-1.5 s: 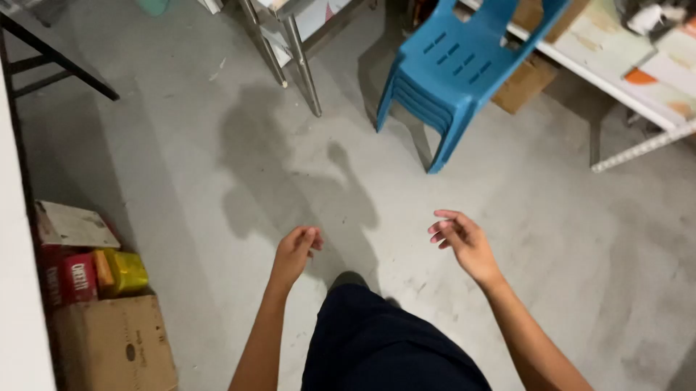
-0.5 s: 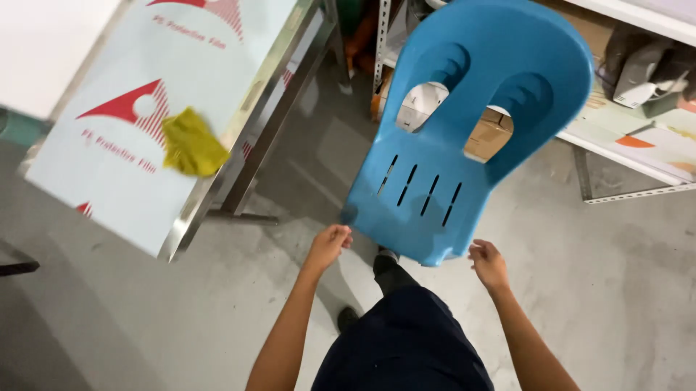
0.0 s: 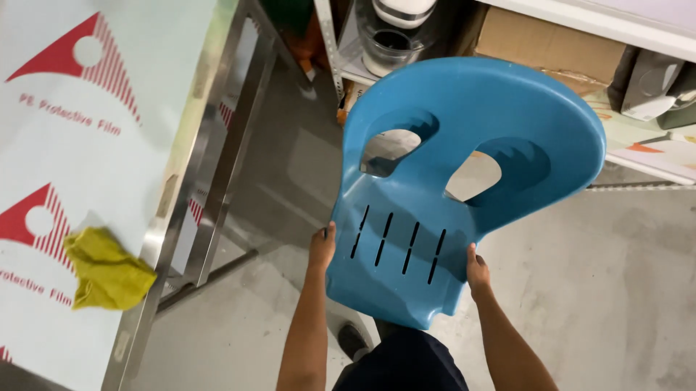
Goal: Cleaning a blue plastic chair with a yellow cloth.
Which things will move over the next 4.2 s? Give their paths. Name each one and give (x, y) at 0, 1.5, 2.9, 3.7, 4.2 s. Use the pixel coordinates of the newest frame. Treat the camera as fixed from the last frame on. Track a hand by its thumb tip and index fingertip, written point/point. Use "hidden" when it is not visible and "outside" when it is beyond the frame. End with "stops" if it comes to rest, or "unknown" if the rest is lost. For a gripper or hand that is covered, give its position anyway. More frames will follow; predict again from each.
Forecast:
blue plastic chair: (415, 206) (423, 297) (390, 270) (415, 294) (428, 339)
yellow cloth: (107, 272) (107, 272) (85, 291) outside outside
left hand: (334, 222)/(330, 242) (256, 327)/(286, 318) (283, 339)/(328, 305) (264, 343)/(285, 317) outside
right hand: (472, 243)/(473, 254) outside/(542, 381) (89, 290)/(93, 266) outside/(486, 364) outside/(436, 390)

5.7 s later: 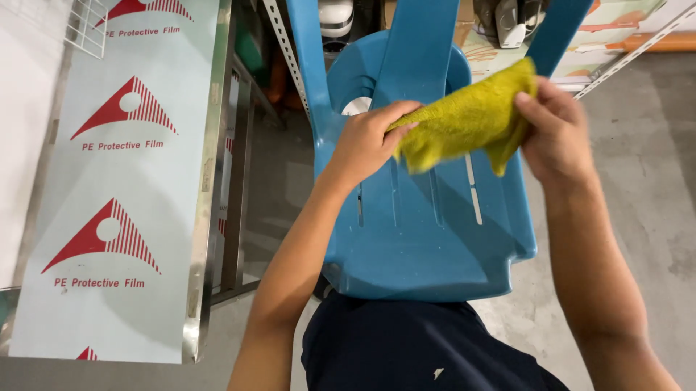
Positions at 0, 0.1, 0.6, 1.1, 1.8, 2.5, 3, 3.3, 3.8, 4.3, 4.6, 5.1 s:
blue plastic chair: (419, 147) (419, 147) (419, 147) (413, 135) (409, 150) (420, 142) (422, 139) (420, 132) (418, 137) stops
yellow cloth: (470, 119) (483, 117) (425, 196) (426, 201) (417, 224) (447, 171) (436, 199) (417, 180) (403, 156) (397, 222) (410, 144) (399, 206)
left hand: (416, 126)/(421, 104) (411, 139)/(421, 115) (288, 253)/(304, 267) (328, 268)/(359, 265) (327, 272)/(349, 264) (346, 280)/(365, 305) (302, 198)/(306, 198) (318, 178)/(328, 180) (315, 180)/(329, 194) (308, 190)/(326, 207) stops
right hand: (522, 97)/(511, 83) (531, 114)/(528, 104) (433, 205)/(423, 176) (397, 228)/(389, 185) (390, 237)/(382, 202) (415, 181)/(412, 150) (402, 211)/(402, 177) (387, 189)/(386, 158) (373, 164)/(378, 133) (373, 236)/(363, 202) (379, 156)/(379, 125) (368, 217)/(365, 183)

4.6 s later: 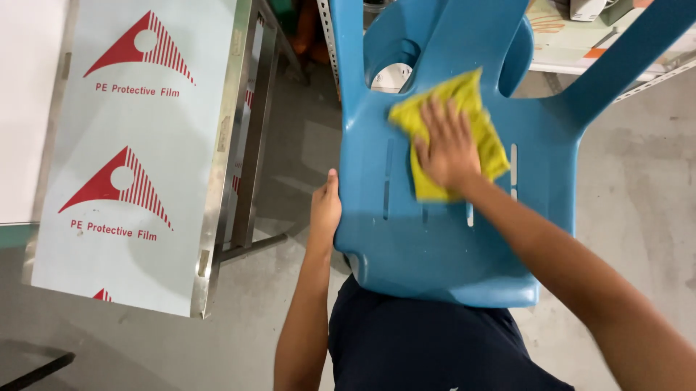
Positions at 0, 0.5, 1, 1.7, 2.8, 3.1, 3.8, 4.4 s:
yellow cloth: (449, 136) (426, 206) (393, 161) (399, 130) (486, 140) (441, 155) (427, 171) (494, 136)
left hand: (331, 170)/(348, 190) (332, 174)/(348, 193) (332, 174)/(345, 191) (332, 175)/(347, 192) (344, 176)/(356, 180) stops
right hand: (412, 145)/(417, 109) (391, 213)/(392, 175) (361, 169)/(369, 132) (365, 132)/(375, 97) (450, 125)/(475, 95) (409, 161)/(418, 125) (394, 174)/(403, 139) (458, 125)/(485, 92)

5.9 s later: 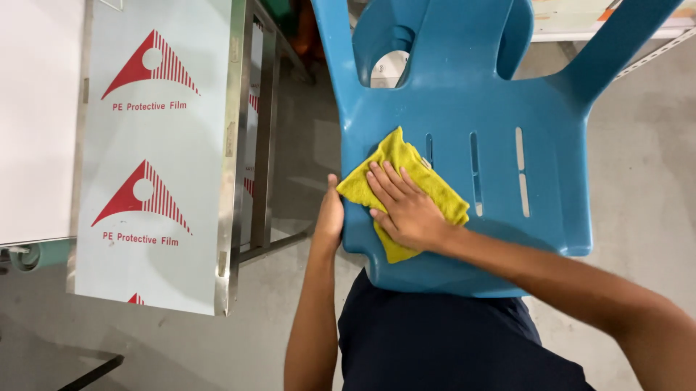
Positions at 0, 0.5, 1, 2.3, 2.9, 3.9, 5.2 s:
yellow cloth: (400, 194) (386, 132) (381, 157) (462, 155) (390, 218) (375, 221) (383, 179)
left hand: (331, 177)/(357, 179) (336, 180)/(357, 181) (337, 192)/(349, 180) (335, 195)/(357, 203) (339, 208)/(356, 203) (348, 227)/(359, 217) (315, 215)/(376, 213)
right hand: (372, 211)/(371, 171) (352, 134)/(359, 95) (354, 167)/(354, 129) (427, 170)/(428, 133) (370, 246)/(357, 208) (353, 249)/(333, 226) (366, 211)/(351, 196)

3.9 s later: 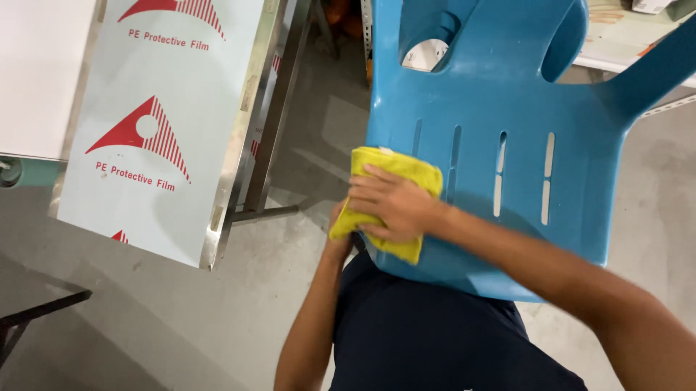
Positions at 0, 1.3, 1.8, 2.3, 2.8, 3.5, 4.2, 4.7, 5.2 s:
blue plastic chair: (495, 114) (499, 106) (498, 111) (500, 114) (496, 120) (482, 137) (485, 114) (476, 125) (475, 128)
yellow cloth: (388, 202) (404, 161) (397, 217) (473, 218) (466, 234) (510, 296) (522, 265) (501, 287) (410, 257)
left hand: (353, 204)/(365, 197) (323, 186)/(384, 196) (350, 185)/(390, 196) (366, 203)/(390, 204) (386, 212)/(387, 204) (347, 213)/(354, 212) (356, 254)/(404, 246) (351, 259)/(382, 234) (347, 258)/(375, 231)
right hand: (361, 225)/(344, 199) (380, 190)/(367, 173) (386, 278)/(392, 259) (460, 254)/(446, 218) (438, 273)/(432, 232) (444, 326)/(479, 287) (492, 285)/(493, 260) (465, 334)/(457, 270) (376, 268)/(360, 227)

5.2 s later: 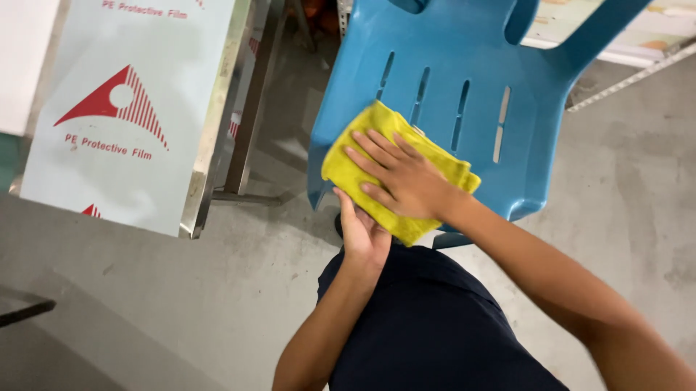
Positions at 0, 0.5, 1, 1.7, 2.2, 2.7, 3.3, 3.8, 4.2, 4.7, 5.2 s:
blue plastic chair: (451, 67) (453, 70) (462, 67) (457, 65) (467, 48) (476, 36) (471, 43) (475, 37) (472, 42) (471, 45) (469, 48)
yellow cloth: (397, 174) (523, 162) (522, 120) (494, 147) (503, 135) (516, 103) (480, 148) (468, 61) (426, 131) (426, 92) (398, 55)
left hand: (335, 191)/(361, 171) (332, 192)/(374, 178) (337, 202)/(373, 192) (329, 186)/(394, 206) (300, 115)/(312, 125) (380, 21)/(370, 44) (379, 26)/(368, 56) (380, 15)/(369, 49) (370, 17)/(361, 60) (344, 19)/(361, 37) (344, 36)/(368, 42)
right hand: (365, 188)/(348, 148) (509, 153)/(517, 123) (486, 110)/(510, 79) (447, 149)/(455, 110) (452, 142)/(460, 102) (470, 100)/(481, 66) (431, 155)/(440, 114) (429, 53)/(440, 21) (390, 134)/(385, 96) (396, 104)/(405, 61) (371, 69)/(368, 31)

